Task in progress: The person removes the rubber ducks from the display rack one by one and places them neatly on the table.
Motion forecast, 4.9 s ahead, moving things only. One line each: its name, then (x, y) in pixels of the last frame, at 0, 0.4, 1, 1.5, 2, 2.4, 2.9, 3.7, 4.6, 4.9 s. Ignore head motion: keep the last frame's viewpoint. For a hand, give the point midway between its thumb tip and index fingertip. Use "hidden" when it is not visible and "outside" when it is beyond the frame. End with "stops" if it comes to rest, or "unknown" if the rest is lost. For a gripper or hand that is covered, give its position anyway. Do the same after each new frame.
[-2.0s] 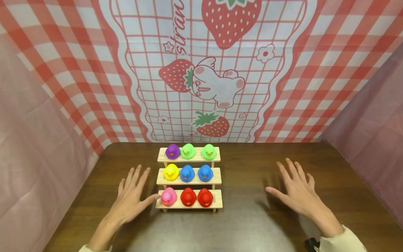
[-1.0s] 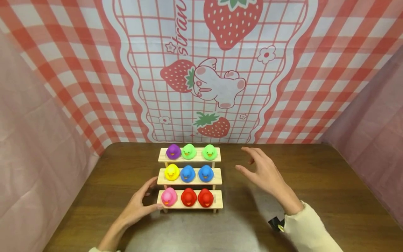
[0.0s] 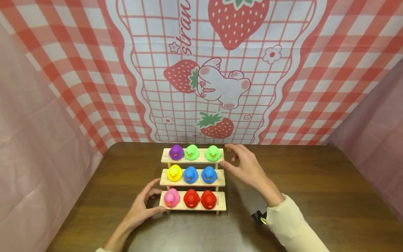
green rubber duck: (213, 153) (213, 153) (213, 153) (213, 153) (213, 153) (213, 153) (212, 153) (223, 151) (243, 155) (248, 158)
left hand: (167, 191) (165, 176) stops
right hand: (226, 154) (223, 153) (222, 151) (220, 152) (218, 153) (217, 153) (215, 152) (226, 150) (247, 156) (251, 158)

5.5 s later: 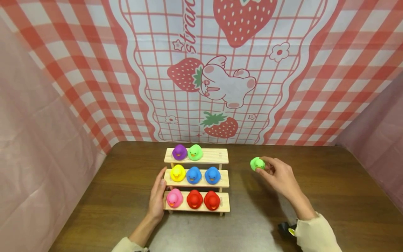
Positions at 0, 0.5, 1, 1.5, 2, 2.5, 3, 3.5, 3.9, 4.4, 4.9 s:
green rubber duck: (258, 165) (256, 168) (254, 171) (249, 174) stops
right hand: (261, 165) (259, 168) (257, 171) (252, 173) (252, 174) (253, 174) (257, 168) (254, 161) (236, 157) (217, 152) (204, 151)

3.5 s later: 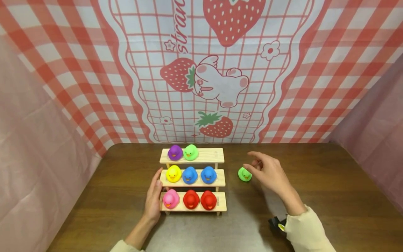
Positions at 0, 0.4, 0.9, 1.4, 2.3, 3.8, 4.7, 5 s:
green rubber duck: (191, 153) (191, 153) (191, 153) (191, 153) (191, 153) (194, 152) (209, 151) (218, 150)
right hand: (249, 160) (232, 156) (212, 151) (199, 150) (191, 151) (195, 150) (210, 149) (219, 149)

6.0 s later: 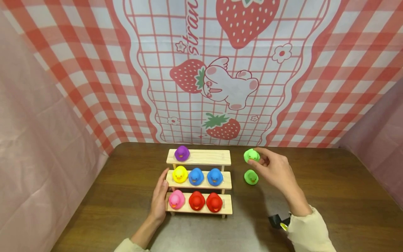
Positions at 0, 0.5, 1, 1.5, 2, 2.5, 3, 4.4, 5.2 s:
green rubber duck: (251, 156) (260, 159) (266, 162) (267, 168) (267, 174) (266, 177) stops
right hand: (254, 155) (262, 158) (268, 160) (269, 167) (270, 173) (269, 177) (270, 178) (265, 170) (246, 159)

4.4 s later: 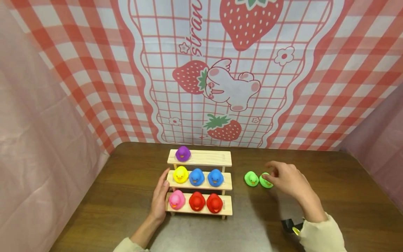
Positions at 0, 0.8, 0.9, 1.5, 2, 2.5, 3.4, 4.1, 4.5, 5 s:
right hand: (266, 171) (247, 161) (245, 159) (230, 153) (213, 151) (200, 151) (187, 152) (185, 152) (185, 152) (189, 151)

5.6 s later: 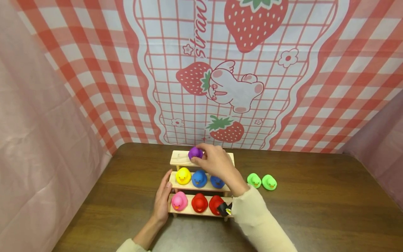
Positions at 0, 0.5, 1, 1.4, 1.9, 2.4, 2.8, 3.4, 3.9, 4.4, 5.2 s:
purple rubber duck: (195, 154) (201, 153) (209, 152) (217, 151) (226, 152) (237, 154) (246, 157) (259, 163) (271, 165) (281, 168) (285, 175)
right hand: (197, 153) (203, 152) (210, 151) (219, 151) (228, 152) (239, 154) (249, 156) (262, 162) (273, 164) (284, 168) (289, 175)

